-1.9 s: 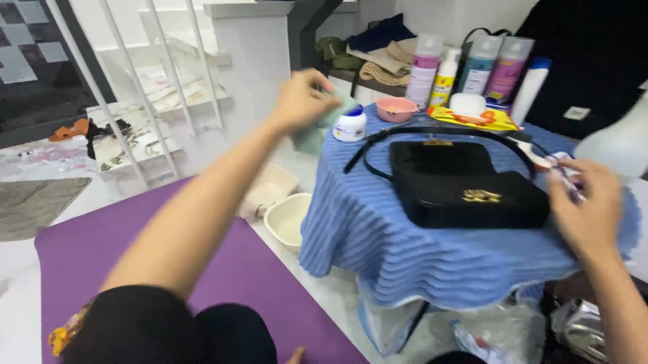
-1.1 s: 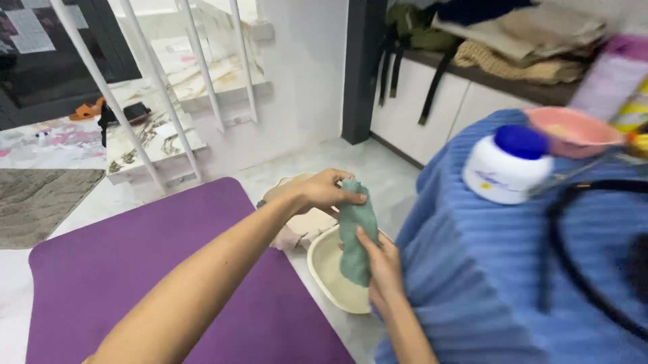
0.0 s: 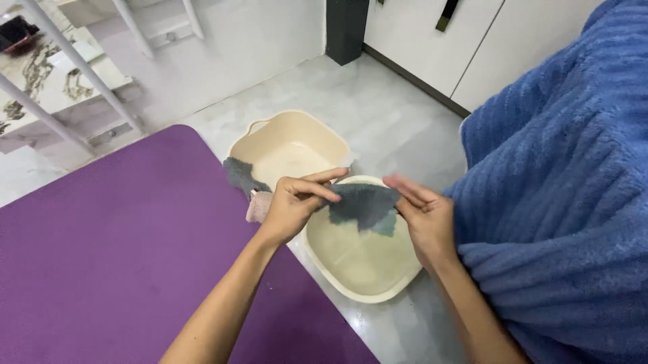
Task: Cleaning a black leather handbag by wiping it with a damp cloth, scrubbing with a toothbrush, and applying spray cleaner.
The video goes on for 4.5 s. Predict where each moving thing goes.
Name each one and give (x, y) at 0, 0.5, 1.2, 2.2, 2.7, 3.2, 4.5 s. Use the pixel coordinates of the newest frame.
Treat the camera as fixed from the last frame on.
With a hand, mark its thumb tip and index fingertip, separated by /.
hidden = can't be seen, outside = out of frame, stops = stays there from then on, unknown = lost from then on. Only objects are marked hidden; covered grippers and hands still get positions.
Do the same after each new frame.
green-grey cleaning cloth: (362, 206) (370, 214) (376, 224) (394, 236) (373, 209) (384, 225) (371, 229)
left hand: (332, 202)/(341, 199) (360, 210)/(356, 207) (375, 231)/(363, 225) (376, 231)/(379, 221) (373, 199)/(362, 214) (372, 234)/(381, 205) (370, 246)/(379, 211)
right hand: (392, 200)/(392, 173) (380, 206)/(372, 196) (360, 239)/(369, 248) (396, 231)/(404, 261) (371, 220)/(382, 217) (391, 213)/(387, 237) (383, 225)/(374, 242)

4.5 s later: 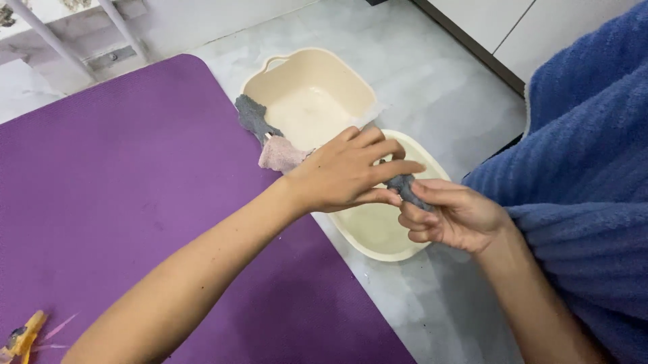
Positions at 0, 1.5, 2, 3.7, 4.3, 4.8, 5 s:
green-grey cleaning cloth: (403, 187) (392, 166) (389, 162) (359, 90) (371, 102) stops
left hand: (403, 205)/(416, 166) (392, 155)/(386, 176) (387, 155)/(394, 137) (391, 109)/(382, 103) (348, 111)/(348, 96) unknown
right hand: (414, 184)/(403, 202) (398, 176)/(405, 173) (403, 168)/(391, 180) (450, 269)/(441, 267) (407, 256)/(422, 254) unknown

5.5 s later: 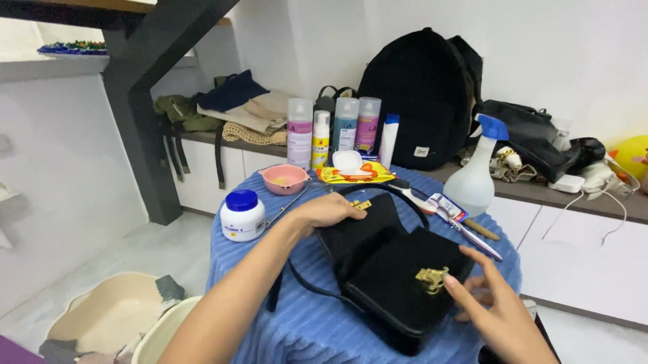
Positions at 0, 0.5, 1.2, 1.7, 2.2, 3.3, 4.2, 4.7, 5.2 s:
black leather handbag: (393, 265) (389, 203) (369, 243) (370, 252) (370, 248) stops
spray bottle with blue trigger: (473, 177) (473, 177) (473, 177) (473, 177) (473, 177) (521, 268) (508, 283) (545, 299) (536, 289)
left hand: (365, 213)/(357, 222) (357, 176)/(357, 174) (432, 310)/(445, 323) (342, 249)/(348, 209) (333, 228)/(344, 197) (347, 199)/(328, 189) (349, 202)/(324, 190) stops
right hand: (448, 279)/(456, 249) (415, 226)/(430, 204) (405, 208)/(401, 200) (428, 199)/(433, 191) (463, 137)/(497, 137) (430, 205)/(432, 201) (397, 230)/(412, 245) (430, 240)/(442, 251) (433, 226)/(439, 226)

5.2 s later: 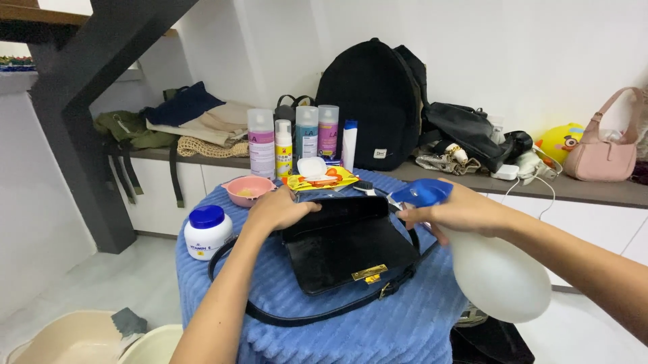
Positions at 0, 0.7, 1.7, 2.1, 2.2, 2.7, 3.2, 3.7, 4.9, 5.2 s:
black leather handbag: (346, 244) (335, 251) (349, 247) (350, 253) (349, 254) stops
spray bottle with blue trigger: (488, 261) (422, 261) (427, 169) stops
purple and white toothbrush: (433, 223) (433, 223) (433, 223) (433, 223) (433, 223) (422, 189) (428, 173) (387, 198) (388, 231) (389, 228)
blue and white sachet: (408, 199) (408, 199) (408, 199) (408, 199) (408, 199) (405, 203) (400, 175) (351, 191) (343, 197) (337, 197)
left hand: (322, 207)/(296, 199) (322, 207)/(298, 201) (326, 224)/(302, 207) (324, 225)/(302, 205) (326, 226)/(302, 206) (326, 230)/(302, 209) (341, 242)/(311, 202) (365, 199)/(357, 194) (354, 182)/(354, 179) (353, 181)/(350, 179)
right hand: (398, 218)/(403, 218) (338, 220)/(352, 233) (414, 127)/(426, 131) (427, 150)/(450, 145) (423, 172)/(440, 169) (420, 206)/(428, 197) (412, 188)/(415, 195) (362, 211)/(366, 228) (381, 217)/(366, 220) (380, 216)/(364, 216)

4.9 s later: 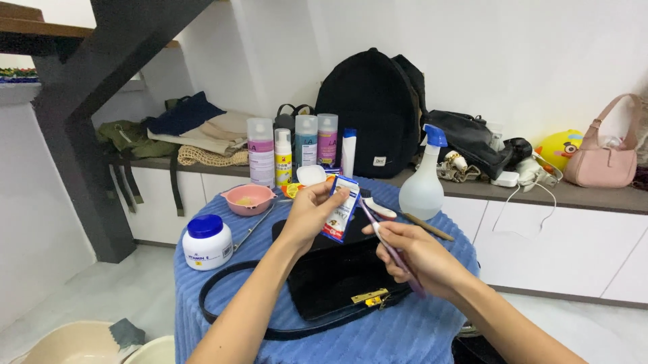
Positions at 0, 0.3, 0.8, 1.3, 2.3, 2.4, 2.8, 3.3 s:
purple and white toothbrush: (387, 244) (387, 241) (386, 242) (386, 242) (385, 241) (383, 240) (418, 223) (436, 229)
blue and white sachet: (341, 208) (335, 208) (335, 208) (334, 206) (335, 207) (333, 205) (326, 198) (382, 196)
left hand: (353, 193)/(353, 190) (352, 192)/(349, 189) (347, 193)/(343, 190) (350, 191)/(343, 185) (346, 190)/(340, 184) (341, 185)/(336, 180) (322, 182)/(328, 177) (375, 191)/(370, 176)
right hand: (380, 228)/(366, 231) (379, 227)/(363, 227) (377, 229)/(363, 225) (377, 230)/(363, 228) (377, 244)/(370, 227) (377, 244)/(369, 226) (415, 216)/(399, 211) (430, 229)/(419, 221)

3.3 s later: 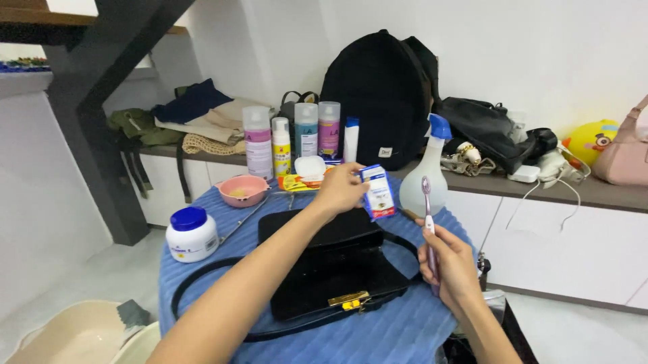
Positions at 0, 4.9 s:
purple and white toothbrush: (430, 231) outside
left hand: (369, 187)/(366, 170) outside

